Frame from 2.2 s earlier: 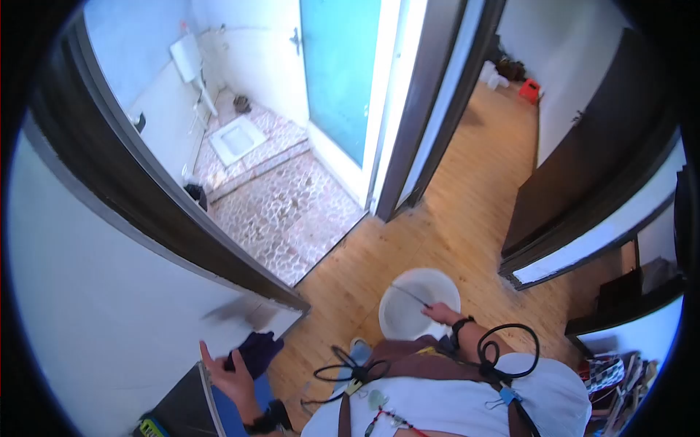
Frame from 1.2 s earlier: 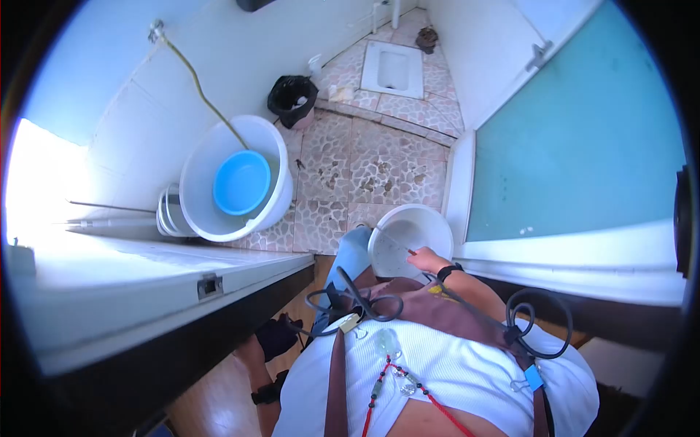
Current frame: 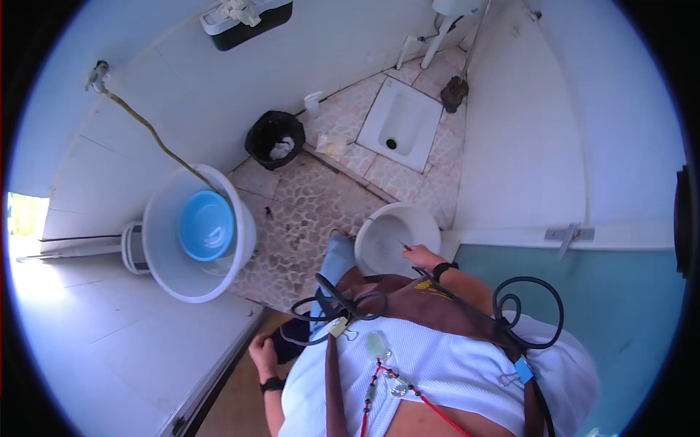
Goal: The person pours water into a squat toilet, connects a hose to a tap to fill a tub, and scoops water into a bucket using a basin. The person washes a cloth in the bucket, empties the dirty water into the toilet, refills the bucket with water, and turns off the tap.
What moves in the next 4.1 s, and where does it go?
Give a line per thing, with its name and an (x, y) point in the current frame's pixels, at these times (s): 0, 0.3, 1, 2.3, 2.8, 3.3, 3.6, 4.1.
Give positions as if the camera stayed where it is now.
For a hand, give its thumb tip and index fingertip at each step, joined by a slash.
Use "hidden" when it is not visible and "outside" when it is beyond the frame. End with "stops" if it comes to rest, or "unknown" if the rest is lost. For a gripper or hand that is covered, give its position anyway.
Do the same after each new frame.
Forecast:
white bucket with wire handle: (396, 240) (391, 222) (388, 182) (396, 155) (394, 141) (402, 142) (401, 153) (400, 144)
dark purple cloth: (290, 339) (279, 303) (345, 270) (372, 229) (378, 209) (372, 212) (372, 226) (363, 241)
left hand: (265, 337)/(266, 332) (272, 288)/(270, 283) (362, 229)/(350, 223) (407, 149)/(407, 150) (417, 131)/(418, 132) (415, 136)/(414, 137) (404, 155)/(403, 156) (429, 167)/(430, 166)
right hand: (402, 252)/(406, 257) (395, 232)/(400, 237) (405, 170)/(411, 178) (411, 136)/(409, 139) (420, 129)/(418, 130) (423, 129)/(422, 127) (423, 133)/(425, 129) (428, 119)/(429, 117)

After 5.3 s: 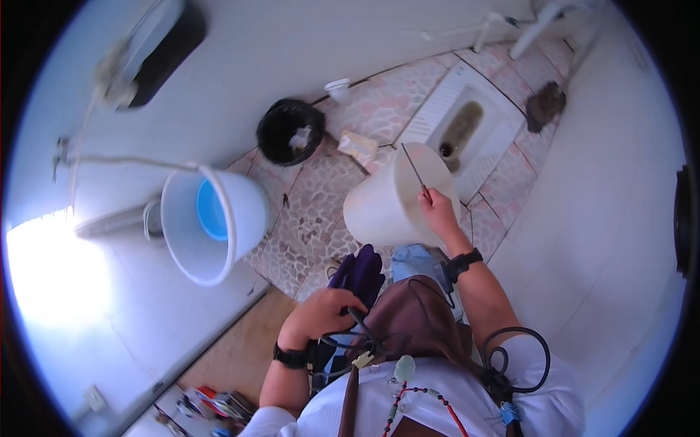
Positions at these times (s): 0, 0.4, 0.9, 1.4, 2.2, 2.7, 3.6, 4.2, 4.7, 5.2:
white bucket with wire handle: (399, 199) (324, 246) (295, 235) (298, 222) stops
dark purple cloth: (359, 276) (352, 277) (286, 291) (341, 218) (320, 210) stops
left hand: (354, 316)/(364, 310) (259, 341)/(263, 332) (202, 347)/(199, 339) (199, 322)/(194, 307) (149, 300)/(151, 294) (153, 283)/(155, 279) (176, 264)/(178, 262) (176, 273)/(179, 270) (170, 267)/(174, 264) (167, 267)/(169, 264)
right hand: (420, 196)/(423, 197) (316, 254)/(322, 255) (288, 228)/(292, 231) (371, 247)/(376, 245) (54, 184)/(65, 158) (61, 152)/(66, 144) (58, 154)/(61, 149) (75, 159)/(78, 147) (73, 156)/(77, 157) (71, 163)/(71, 159)

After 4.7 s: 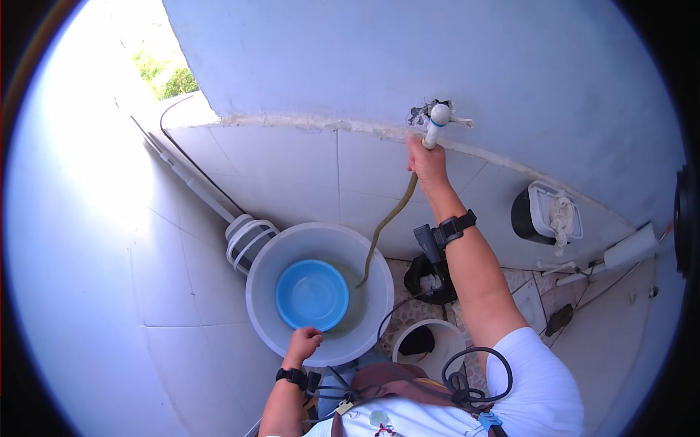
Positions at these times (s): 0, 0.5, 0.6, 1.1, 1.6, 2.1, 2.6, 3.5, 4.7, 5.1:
blue plastic basin: (312, 296) (312, 296) (312, 296) (312, 296) (312, 296) (312, 296) (312, 296) (317, 304) (326, 311) (324, 302)
yellowish rubber hose: (388, 217) (387, 217) (387, 217) (394, 212) (413, 166) (414, 163) (412, 167) (384, 220) stops
left hand: (319, 337)/(320, 334) (314, 334)/(314, 331) (317, 331)/(317, 328) (369, 249)/(367, 241) (420, 172)/(421, 170) (419, 169)/(417, 167) (413, 177)/(412, 166) (295, 352)/(287, 349) (301, 322)/(296, 322) (304, 323)/(301, 324)
right hand: (408, 136)/(414, 149) (410, 143)/(419, 144) (409, 143)/(417, 142) (426, 141)/(415, 147) (423, 138)/(412, 147) (429, 130)/(423, 138) (443, 155)/(433, 159) (341, 316)/(349, 306) (359, 308)/(362, 310) (352, 292)/(353, 288)

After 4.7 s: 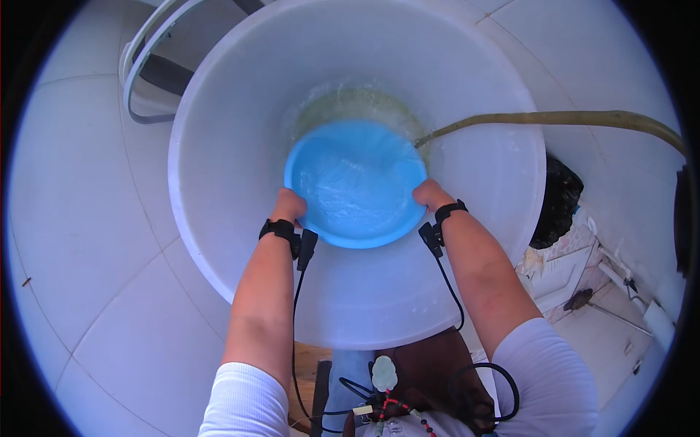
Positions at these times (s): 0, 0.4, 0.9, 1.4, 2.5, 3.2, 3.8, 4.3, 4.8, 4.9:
blue plastic basin: (355, 184) (355, 166) (331, 184) (384, 276) (436, 370) (472, 400) (486, 372) (383, 254) (355, 214) (351, 203)
left hand: (302, 201)/(292, 196) (308, 202)/(303, 198) (265, 247)/(258, 235) (272, 378)/(259, 354) (424, 393)/(419, 384) (428, 403)/(423, 406) (402, 385)/(401, 358) (294, 305)/(285, 287) (295, 228)/(297, 233) (294, 221)/(295, 226)
right hand: (416, 193)/(417, 195) (416, 163)/(418, 155) (432, 186)/(437, 177) (511, 363)/(516, 356) (461, 397)/(462, 392) (524, 416)/(513, 416) (531, 414)/(527, 405) (493, 267)/(492, 258) (416, 194)/(417, 194) (411, 188)/(413, 188)

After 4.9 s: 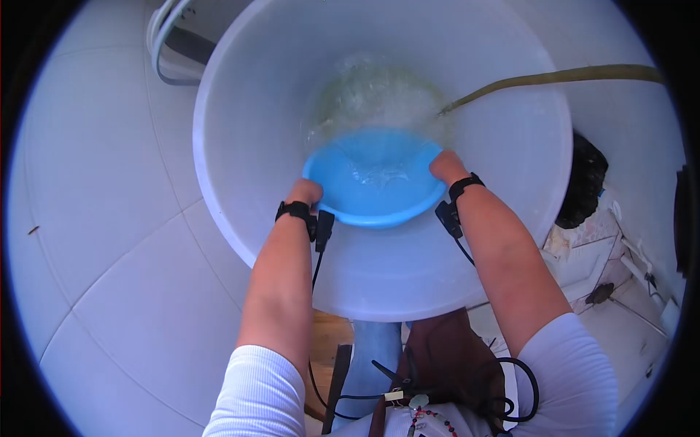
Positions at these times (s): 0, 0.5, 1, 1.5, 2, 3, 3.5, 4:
blue plastic basin: (375, 178) (373, 154) (379, 150) (420, 253) (476, 325) (469, 340) (477, 359) (441, 320)
left hand: (316, 194)/(318, 199) (316, 181)/(312, 177) (301, 198)/(291, 187) (299, 346)/(277, 305) (439, 366)/(440, 340) (488, 393)/(475, 391) (535, 428)/(521, 422) outside/(368, 426)
right hand: (435, 162)/(437, 163) (432, 143)/(439, 140) (472, 141)/(483, 139) (542, 322)/(550, 319) (514, 393)/(516, 390) (489, 372)/(486, 367) (483, 391)/(479, 388) (513, 397)/(512, 379)

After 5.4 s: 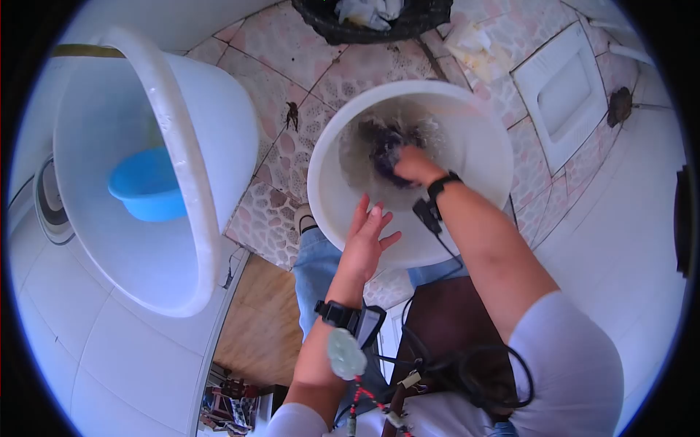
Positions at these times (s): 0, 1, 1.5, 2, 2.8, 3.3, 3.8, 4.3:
dark purple cloth: (390, 151) (423, 167) (363, 150) (399, 190) (387, 150) (385, 204) (402, 197) (401, 149)
left hand: (373, 208)/(367, 198) (411, 169)/(409, 162) (362, 177)/(341, 171) (391, 166)/(407, 168) (356, 178)/(351, 173) (348, 161)/(361, 165) (383, 164)/(397, 168) (362, 169)/(370, 172)
right hand: (393, 166)/(394, 159) (417, 134)/(423, 134) (374, 172)/(375, 163) (405, 248)/(405, 225) (391, 170)/(395, 142) (419, 243)/(400, 221) (405, 173)/(406, 174) (429, 150)/(456, 124)

